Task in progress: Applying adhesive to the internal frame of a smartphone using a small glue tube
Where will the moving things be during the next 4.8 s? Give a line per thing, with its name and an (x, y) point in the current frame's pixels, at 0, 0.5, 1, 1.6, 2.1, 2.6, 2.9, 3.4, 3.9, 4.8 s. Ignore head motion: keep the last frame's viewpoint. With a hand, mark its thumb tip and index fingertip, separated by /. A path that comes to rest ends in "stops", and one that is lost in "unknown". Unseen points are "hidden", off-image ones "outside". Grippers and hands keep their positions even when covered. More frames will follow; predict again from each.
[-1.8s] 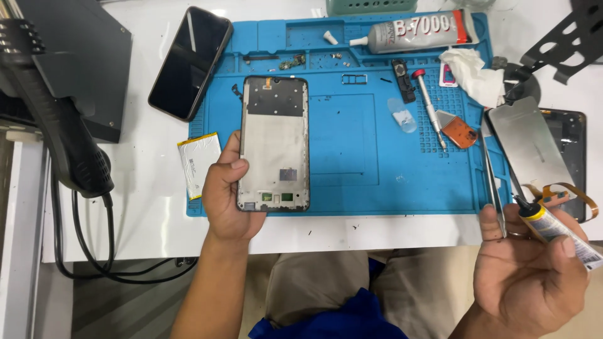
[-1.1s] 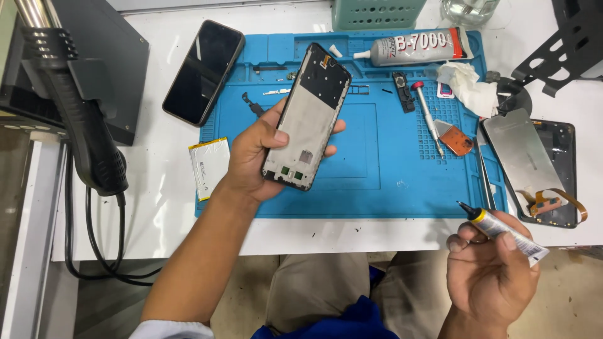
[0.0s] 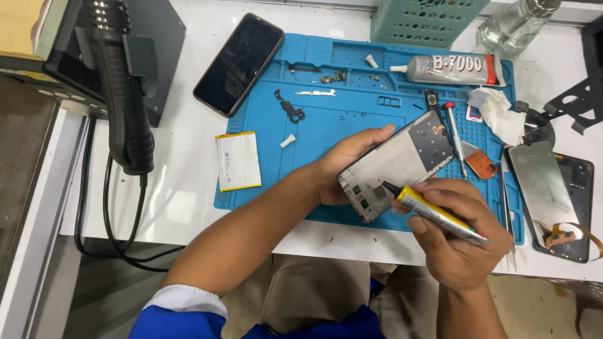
smartphone internal frame: (397, 166) (398, 180) (397, 183) (399, 187) stops
small glue tube with yellow collar and black nozzle: (437, 216) (415, 208) (413, 202) (409, 206) (410, 208) (412, 208) (414, 208) (413, 209) (418, 209) (419, 206)
left hand: (392, 128)/(418, 163) (402, 140)/(410, 183) (403, 140)/(408, 189) (410, 147)/(412, 196) (409, 148)/(409, 202) (411, 152)/(413, 205) (410, 152)/(413, 204) (410, 152)/(418, 202) stops
right hand: (415, 216)/(426, 195) (392, 211)/(408, 197) (393, 204)/(407, 188) (391, 205)/(405, 192) (392, 207)/(406, 194) (396, 207)/(408, 194) (398, 206)/(410, 194) (397, 206)/(411, 197) (403, 207)/(416, 199) (403, 204)/(414, 195)

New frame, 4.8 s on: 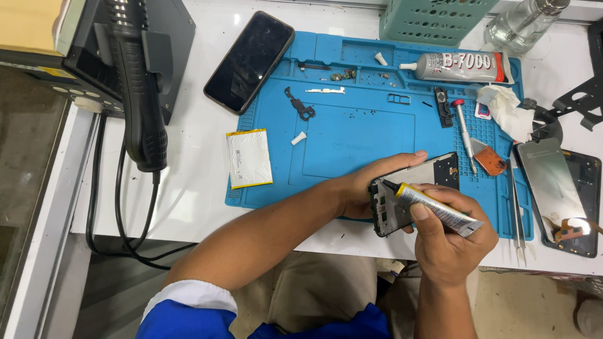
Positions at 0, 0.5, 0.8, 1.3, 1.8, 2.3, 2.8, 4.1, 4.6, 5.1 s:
small glue tube with yellow collar and black nozzle: (436, 208) (438, 207) (438, 207) (438, 207) (437, 207) (440, 207) (444, 206) (448, 204) (451, 204) (453, 204)
left hand: (427, 154)/(437, 204) (429, 155)/(435, 208) (427, 152)/(434, 201) (427, 154)/(432, 205) (427, 153)/(438, 196) (428, 154)/(439, 197) (426, 152)/(424, 201) (428, 153)/(437, 201) stops
right hand: (420, 206)/(430, 197) (422, 205)/(432, 196) (423, 204)/(435, 196) (423, 204)/(432, 195) (422, 205)/(432, 196) (425, 204)/(434, 195) (427, 201)/(433, 195) (431, 198)/(435, 192) (433, 196)/(436, 191) (437, 196)/(439, 191)

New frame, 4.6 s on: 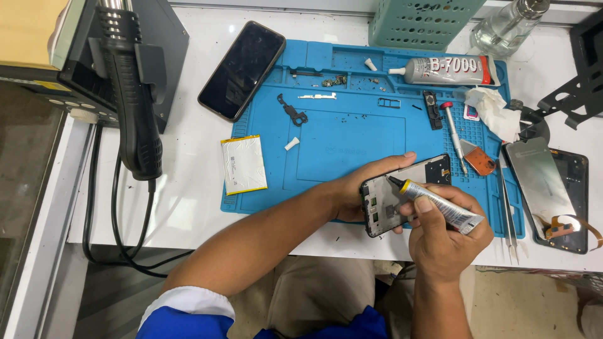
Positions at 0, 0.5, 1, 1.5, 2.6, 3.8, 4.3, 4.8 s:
small glue tube with yellow collar and black nozzle: (440, 204) (442, 204) (446, 203) (448, 204) (452, 205) (466, 211) (453, 206) (454, 205)
left hand: (417, 155)/(426, 203) (416, 153)/(423, 204) (416, 155)/(420, 208) (415, 156)/(428, 204) (418, 159)/(429, 204) (419, 158)/(439, 204) (415, 157)/(436, 195) (416, 157)/(438, 197)
right hand: (422, 197)/(425, 192) (426, 196)/(429, 192) (429, 194)/(430, 192) (431, 195)/(433, 192) (440, 198)/(446, 193) (448, 203)/(463, 198) (438, 200)/(447, 194) (438, 196)/(448, 192)

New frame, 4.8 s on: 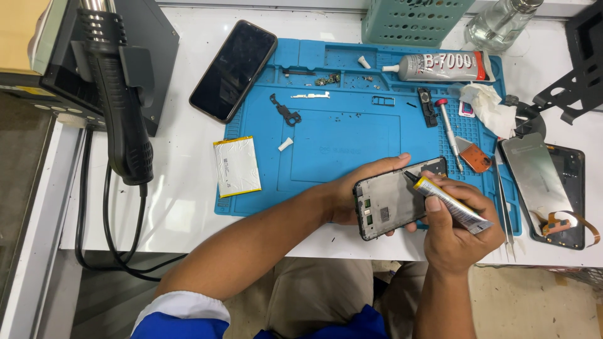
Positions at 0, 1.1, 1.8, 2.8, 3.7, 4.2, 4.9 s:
small glue tube with yellow collar and black nozzle: (449, 203) (452, 203) (451, 203) (457, 203) (461, 203) (463, 203) (466, 204)
right hand: (433, 195)/(443, 191) (437, 196)/(449, 191) (436, 196)/(447, 192) (441, 195)/(448, 191) (444, 194)/(452, 190) (446, 195)/(456, 190) (450, 193)/(460, 191)

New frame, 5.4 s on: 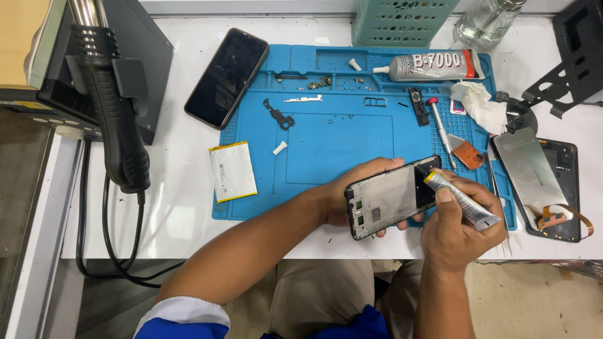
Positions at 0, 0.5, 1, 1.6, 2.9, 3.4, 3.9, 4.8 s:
small glue tube with yellow collar and black nozzle: (460, 200) (470, 205) (466, 203) (467, 202) (470, 202) (473, 201) (475, 202) (480, 202)
right hand: (445, 190)/(455, 188) (452, 195)/(465, 193) (451, 195)/(463, 189) (452, 194)/(464, 190) (454, 191)/(467, 189) (457, 192)/(469, 189) (459, 193)/(472, 191) (464, 193)/(474, 192)

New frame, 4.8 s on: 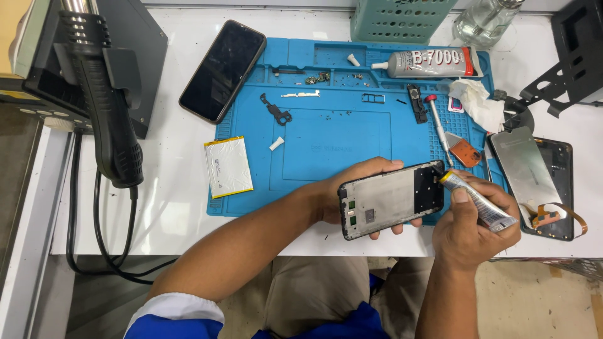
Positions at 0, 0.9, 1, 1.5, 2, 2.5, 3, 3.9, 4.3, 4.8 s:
small glue tube with yellow collar and black nozzle: (477, 200) (481, 201) (481, 200) (483, 199) (487, 201) stops
right hand: (461, 190)/(470, 190) (466, 191)/(479, 192) (465, 190)/(478, 191) (468, 191)/(481, 191) (473, 192)/(488, 192) stops

